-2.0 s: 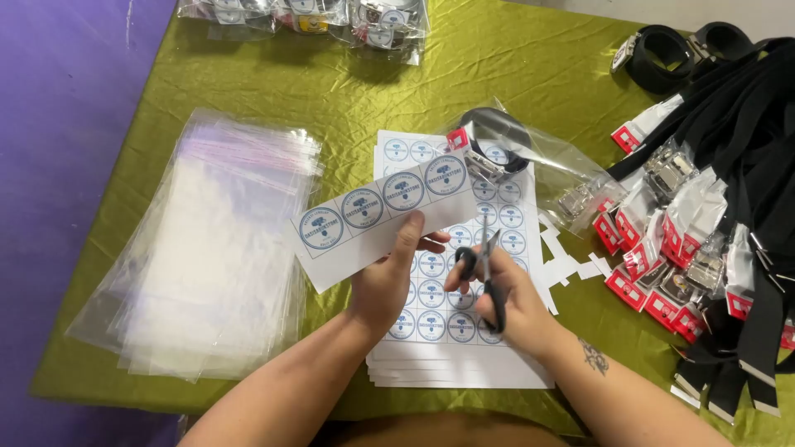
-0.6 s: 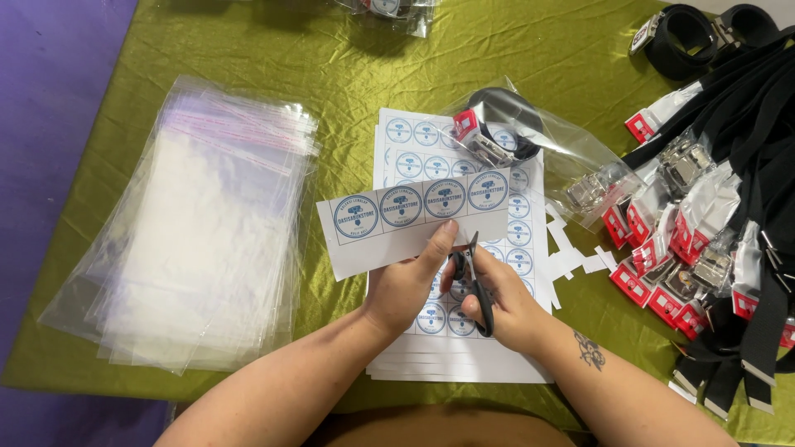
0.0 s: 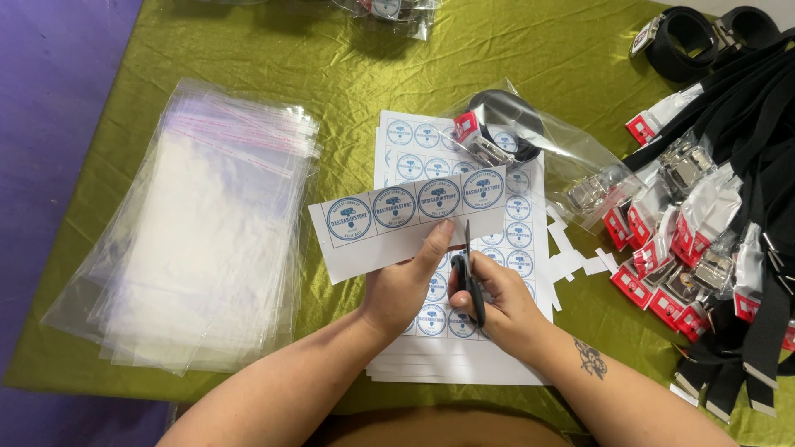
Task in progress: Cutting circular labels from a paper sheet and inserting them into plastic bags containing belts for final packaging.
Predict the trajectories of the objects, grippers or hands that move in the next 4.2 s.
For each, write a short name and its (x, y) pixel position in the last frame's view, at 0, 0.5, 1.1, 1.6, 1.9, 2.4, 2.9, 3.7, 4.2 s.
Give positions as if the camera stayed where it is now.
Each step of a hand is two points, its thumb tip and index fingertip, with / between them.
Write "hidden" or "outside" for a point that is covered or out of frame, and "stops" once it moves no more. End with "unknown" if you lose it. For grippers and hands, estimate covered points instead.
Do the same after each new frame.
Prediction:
paper strip of round blue labels: (407, 221) (406, 222) (415, 225) (417, 223) (419, 224) (429, 229) (435, 231) (434, 231) (428, 238)
left hand: (457, 215)/(436, 196) (455, 218)/(438, 196) (458, 213)/(441, 197) (461, 217)/(442, 196) (462, 216)/(443, 197) (467, 238)/(461, 203) (470, 234)/(463, 207) (471, 236)/(461, 212) (473, 232)/(458, 212)
right hand: (448, 295)/(449, 289) (446, 290)/(454, 290) (446, 289)/(452, 289) (448, 286)/(456, 288) (448, 285)/(457, 289) (451, 285)/(458, 287) (454, 280)/(459, 284) stops

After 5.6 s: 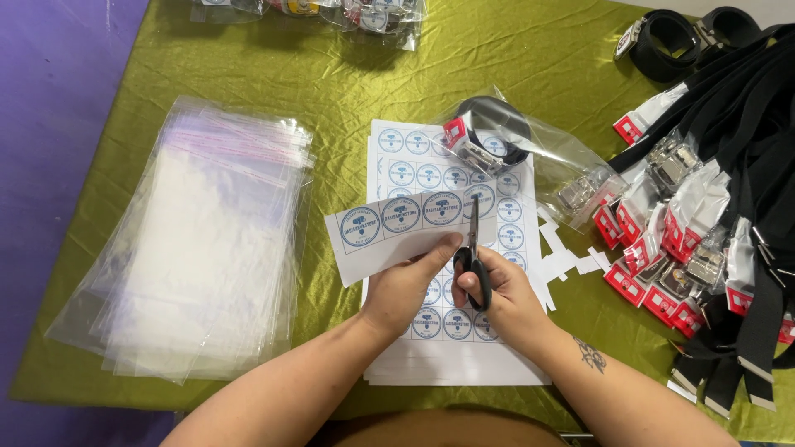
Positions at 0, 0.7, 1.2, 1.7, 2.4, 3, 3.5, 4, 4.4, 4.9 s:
black-handled scissors: (472, 257) (547, 220) (489, 247) (460, 278) (462, 276) (463, 276) (462, 275) (459, 271) stops
paper strip of round blue labels: (395, 233) (395, 199) stops
single round blue label: (479, 201) (479, 201) (410, 202) (424, 216) (431, 224) stops
left hand: (462, 232)/(441, 237) (436, 218)/(481, 261) (417, 206)/(420, 209) (436, 225)/(439, 228) (444, 232)/(446, 232) stops
right hand: (453, 271)/(452, 280) (503, 220)/(511, 215) (465, 264)/(458, 261) (449, 303)/(429, 283) (449, 301)/(429, 280) (448, 302)/(430, 279) (449, 298)/(437, 287) (444, 291)/(438, 291) stops

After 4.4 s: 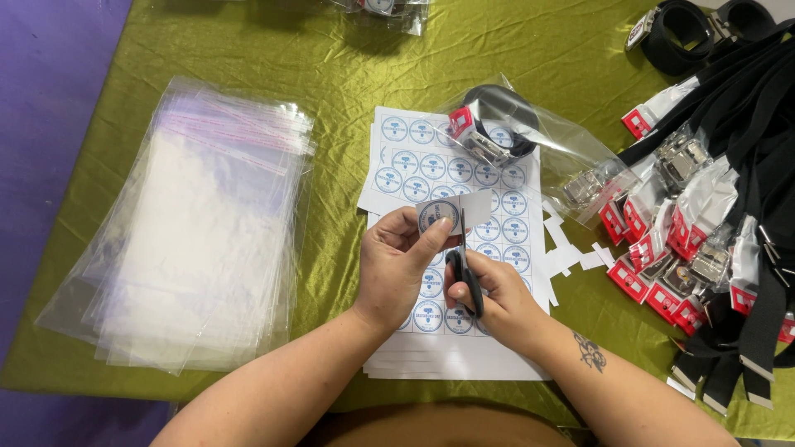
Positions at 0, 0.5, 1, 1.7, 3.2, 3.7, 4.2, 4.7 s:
black-handled scissors: (463, 263) (464, 263) (460, 265) (459, 264) (497, 232) (462, 243) stops
single round blue label: (439, 217) (438, 218) (431, 224) (433, 230) (424, 218) (435, 213) (484, 232) (519, 227)
small white paper offcut: hidden hidden (467, 210) (470, 222) (467, 251) hidden hidden hidden
left hand: (445, 224)/(445, 225) (447, 224)/(447, 224) (437, 216)/(433, 207) (443, 221)/(438, 221) (431, 207)/(430, 209) (451, 220)/(449, 204) (470, 235)/(471, 216) (471, 231)/(474, 223)
right hand: (446, 282)/(443, 285) (444, 281)/(444, 286) (441, 285)/(445, 293) (441, 284)/(441, 289) (470, 247)/(479, 244) (476, 250)/(479, 238) (507, 227)/(502, 230) (529, 230)/(531, 217)

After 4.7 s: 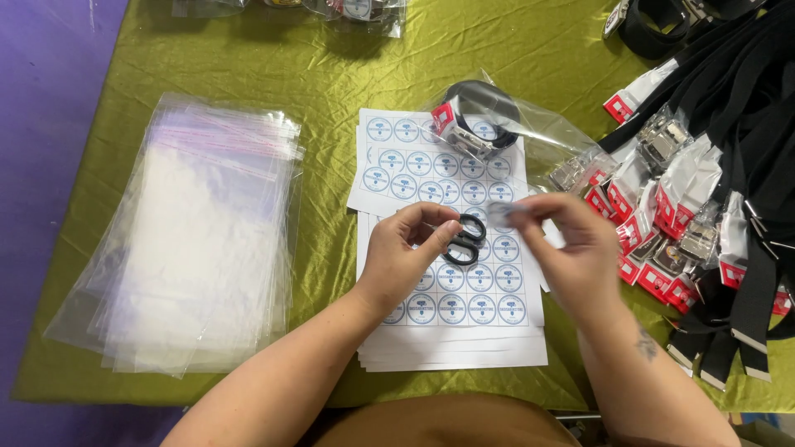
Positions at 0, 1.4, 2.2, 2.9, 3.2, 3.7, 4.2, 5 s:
single round blue label: (501, 215) (511, 152) (484, 172) (462, 169) (452, 168) (444, 166) stops
clear plastic bag with rolled black belt: (482, 120) (472, 137) (472, 157) (464, 155) stops
left hand: (454, 222)/(457, 214) (438, 218)/(448, 213) (455, 240)/(435, 179) (455, 236)/(437, 178) (453, 236)/(429, 174) (455, 238)/(441, 176) unknown
right hand: (510, 217)/(511, 204) (521, 147)/(507, 142) (503, 175)/(496, 170) (480, 171)/(471, 166) (469, 176)/(466, 169) (464, 179)/(464, 168) (466, 181)/(461, 167) (485, 189)/(460, 165)

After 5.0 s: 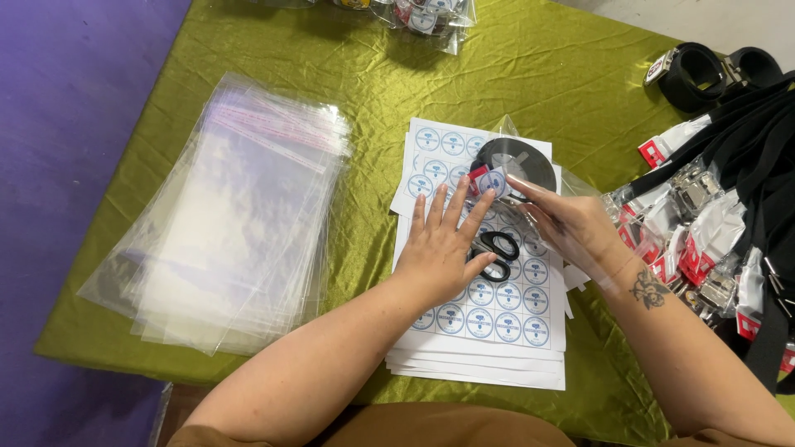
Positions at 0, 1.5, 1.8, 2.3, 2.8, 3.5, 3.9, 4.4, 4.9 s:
single round blue label: (491, 183) (487, 195) (520, 208) (539, 210) hidden hidden hidden hidden hidden
clear plastic bag with rolled black belt: (514, 175) (520, 182) (529, 177) (541, 165) (521, 244) (524, 268) (529, 274) (544, 269) (527, 275)
left hand: (494, 254)/(489, 191) (487, 235)/(460, 176) (512, 266)/(501, 215) (501, 238)/(499, 191) (487, 202)/(492, 194) (524, 209)/(521, 194) (542, 202)/(537, 174) (594, 201)/(589, 196) (592, 234)/(596, 225)
right hand: (530, 210)/(512, 184) (546, 268)/(539, 246) (578, 193)/(568, 192) (608, 169)/(601, 175) (599, 200)/(587, 208) (586, 228)/(573, 232) (593, 229)/(580, 231) (611, 223)/(595, 225) (592, 228)/(580, 226)

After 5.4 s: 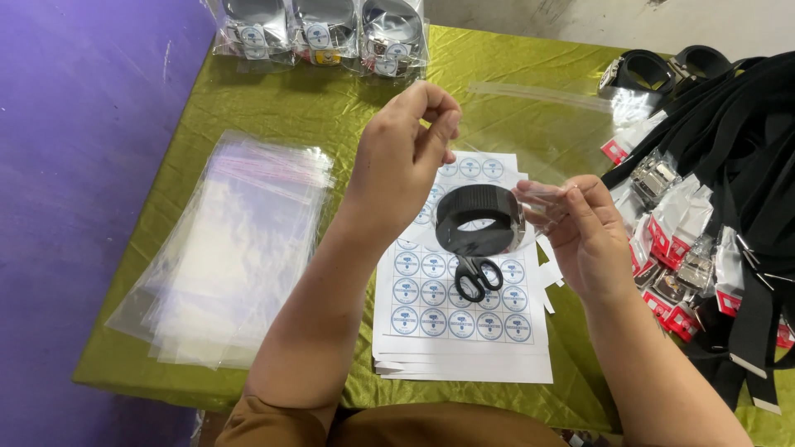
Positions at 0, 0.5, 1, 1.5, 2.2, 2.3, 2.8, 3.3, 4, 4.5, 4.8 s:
single round blue label: hidden hidden hidden hidden hidden hidden hidden hidden (482, 207) (462, 227) (470, 220)
clear plastic bag with rolled black belt: (481, 217) (489, 204) (478, 195) (477, 196) (477, 199) (477, 199) (473, 200) (473, 206) (491, 163) (484, 187) (489, 182)
left hand: (450, 117)/(455, 124) (462, 178)/(461, 172) (443, 167)/(443, 163) (442, 165)/(445, 156) (439, 161)/(438, 148) (436, 160)/(427, 144) (437, 165)/(441, 150) (450, 141)/(450, 152) (460, 148)/(468, 156) (467, 168)/(461, 159) (450, 146)/(446, 143)
right hand: (573, 186)/(562, 190) (578, 182)/(570, 182) (547, 183)/(547, 178) (552, 183)/(556, 171) (557, 180)/(569, 171) (555, 180)/(572, 175) (542, 189)/(542, 172) (549, 186)/(542, 191) (573, 175)/(549, 187) (502, 203)/(500, 197) (506, 200)/(507, 191)

